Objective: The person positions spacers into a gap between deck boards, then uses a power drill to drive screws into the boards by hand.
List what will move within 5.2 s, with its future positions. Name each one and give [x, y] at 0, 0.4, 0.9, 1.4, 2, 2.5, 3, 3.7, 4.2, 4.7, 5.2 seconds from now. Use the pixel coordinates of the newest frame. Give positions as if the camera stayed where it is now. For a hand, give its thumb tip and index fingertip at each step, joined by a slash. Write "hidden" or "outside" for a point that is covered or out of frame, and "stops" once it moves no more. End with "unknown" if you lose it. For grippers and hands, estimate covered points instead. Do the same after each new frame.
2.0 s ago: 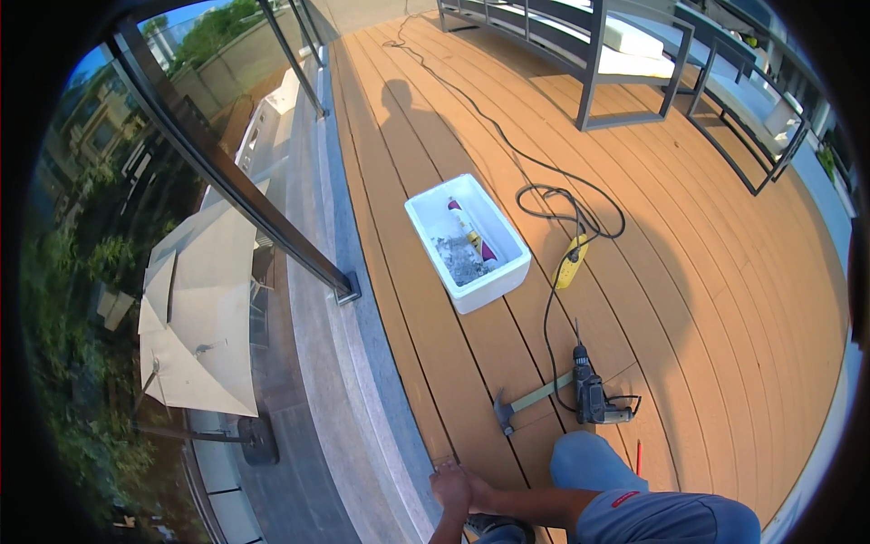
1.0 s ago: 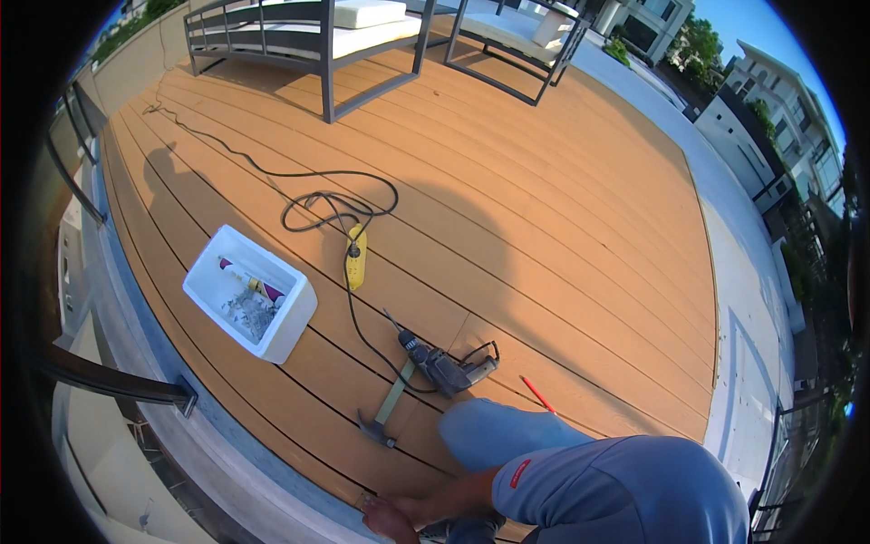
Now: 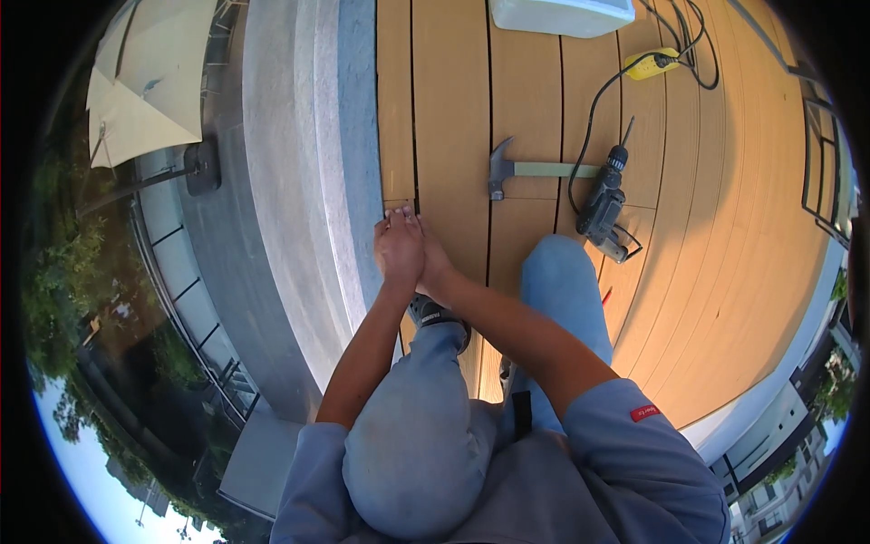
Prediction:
small metal screw: hidden hidden hidden hidden hidden hidden hidden [489, 258] [494, 259] [491, 255] [503, 232]
left hand: [407, 218]/[401, 217] [403, 225]/[405, 218] [395, 218]/[390, 209] [413, 229]/[409, 226] [424, 236]/[423, 234] [431, 244]/[429, 240] [432, 235]/[430, 233] [430, 241]/[429, 237] [445, 245]/[443, 238] [437, 242]/[440, 240] [438, 249]/[439, 249]
right hand: [395, 253]/[393, 221] [398, 253]/[392, 219] [389, 264]/[391, 218] [544, 192]/[541, 174] outside outside outside [491, 259]/[486, 257] [495, 258]/[493, 256] [498, 257]/[489, 249] [504, 231]/[497, 226]

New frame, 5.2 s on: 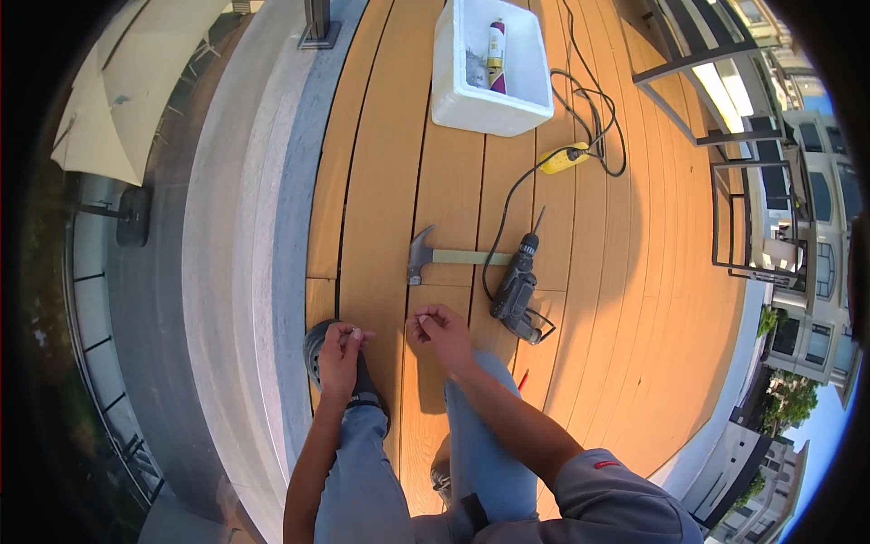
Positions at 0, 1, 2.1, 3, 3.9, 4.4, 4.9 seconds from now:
black corded power drill: [515, 287] [515, 287] [515, 287] [534, 296] [410, 384] [411, 383] [361, 389]
left hand: [356, 331]/[356, 331] [344, 315]/[340, 313] [350, 306]/[346, 303] [310, 301]/[320, 304] [313, 297]/[326, 302] stops
right hand: [421, 315]/[414, 311] [497, 65]/[491, 64] [543, 310]/[550, 280] [542, 337]/[558, 293] [444, 440]/[446, 378] [443, 438]/[444, 376] [406, 435]/[387, 379]

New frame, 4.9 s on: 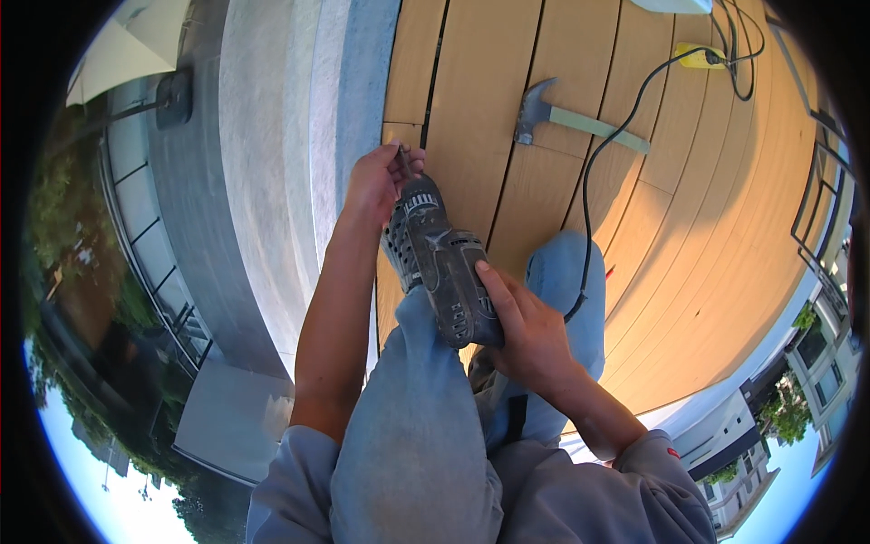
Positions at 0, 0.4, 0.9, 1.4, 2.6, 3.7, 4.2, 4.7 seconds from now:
black corded power drill: [446, 268] [429, 255] [414, 258] [482, 267] [626, 255] [625, 248] [638, 238] [633, 232]
left hand: [393, 140]/[407, 147] [394, 133]/[408, 138] [391, 134]/[402, 143] [423, 62]/[428, 71] unknown
right hand: [489, 328]/[485, 264] [469, 319]/[463, 247] [453, 333]/[446, 249] [513, 337]/[521, 281] [626, 317]/[651, 267] [624, 314]/[650, 268] [621, 295]/[672, 263] [623, 268]/[654, 247]

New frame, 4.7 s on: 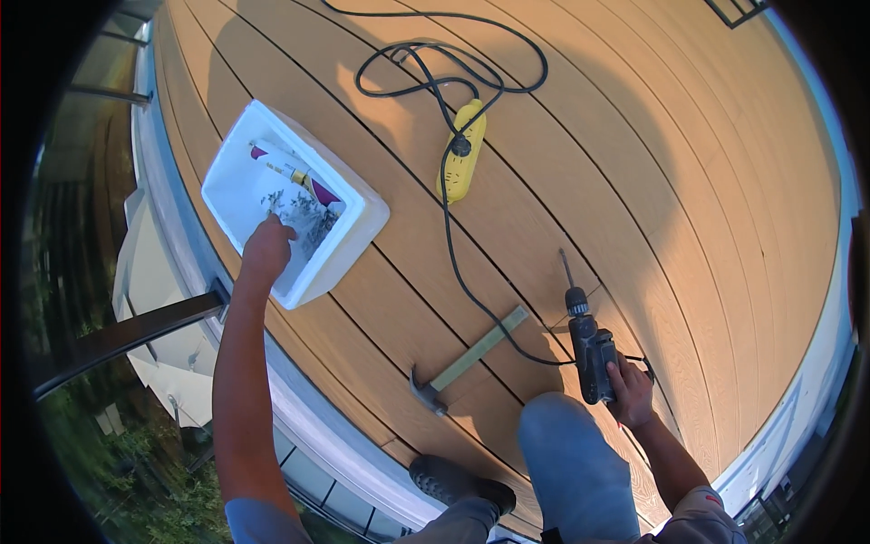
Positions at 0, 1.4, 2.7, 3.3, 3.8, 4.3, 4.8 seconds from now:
black corded power drill: [593, 354] [578, 343] [564, 337] [567, 332] [575, 329] [566, 411] [472, 509]
small metal screw: hidden hidden hidden hidden [262, 272] [347, 380] [409, 439]
left hand: [288, 240]/[291, 239] [306, 229]/[304, 228] [298, 229]/[299, 234] [292, 210]/[296, 216] [252, 286]/[256, 282] [398, 466]/[404, 460] [401, 447]/[409, 442]
right hand: [611, 385]/[612, 359] [591, 376]/[589, 356] [577, 371]/[574, 351] [576, 367]/[573, 345] [586, 364]/[585, 338] [588, 446]/[588, 418] [518, 528]/[479, 512]

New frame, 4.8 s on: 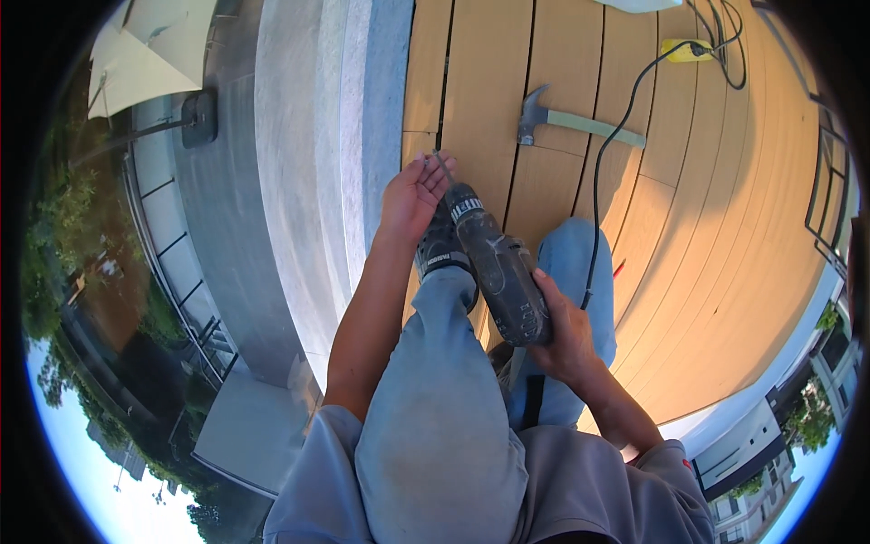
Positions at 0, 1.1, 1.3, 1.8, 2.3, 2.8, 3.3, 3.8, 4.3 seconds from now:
black corded power drill: [499, 269] [475, 262] [453, 255] [435, 254] [431, 249] stops
small metal screw: [435, 154] hidden hidden hidden hidden hidden hidden [413, 146] [418, 141]
left hand: [415, 156]/[430, 157] [431, 149]/[442, 155] [417, 147]/[430, 154] [417, 145]/[424, 153] [417, 142]/[426, 148] [413, 142]/[422, 148] [414, 146]/[419, 153] [415, 145]/[419, 152] [415, 165]/[431, 177]
right hand: [523, 332]/[536, 270] [510, 317]/[503, 262] [496, 311]/[481, 251] [477, 312]/[459, 249] [465, 307]/[455, 245] [457, 304]/[447, 247] [453, 311]/[445, 253] unknown

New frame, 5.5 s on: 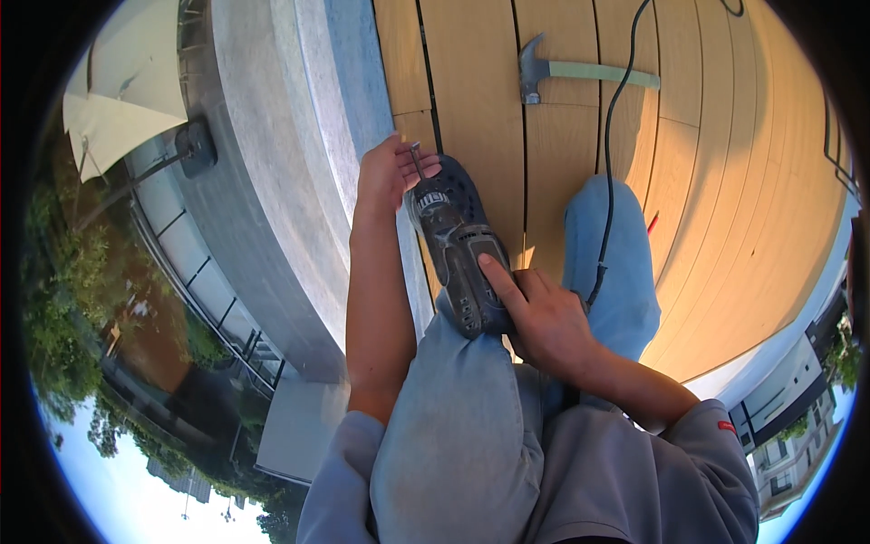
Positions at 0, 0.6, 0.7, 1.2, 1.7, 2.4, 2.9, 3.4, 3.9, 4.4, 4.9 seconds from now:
small metal screw: [413, 146] [408, 147] [410, 146] [413, 144] hidden hidden hidden hidden hidden [406, 129] [409, 130]
left hand: [397, 133]/[419, 146] [403, 140]/[415, 140] [400, 138]/[415, 138] [405, 134]/[423, 134] [411, 129]/[416, 135] [407, 128]/[414, 136] [408, 126]/[412, 133] [406, 126]/[421, 122] [407, 124]/[421, 122] [409, 130]/[422, 129] [445, 183]/[436, 175]
right hand: [512, 321]/[488, 258] [520, 311]/[486, 259] [521, 311]/[487, 261] [522, 306]/[486, 261] [497, 304]/[463, 252] [494, 306]/[456, 255] [490, 304]/[453, 251] [487, 302]/[456, 250] stops

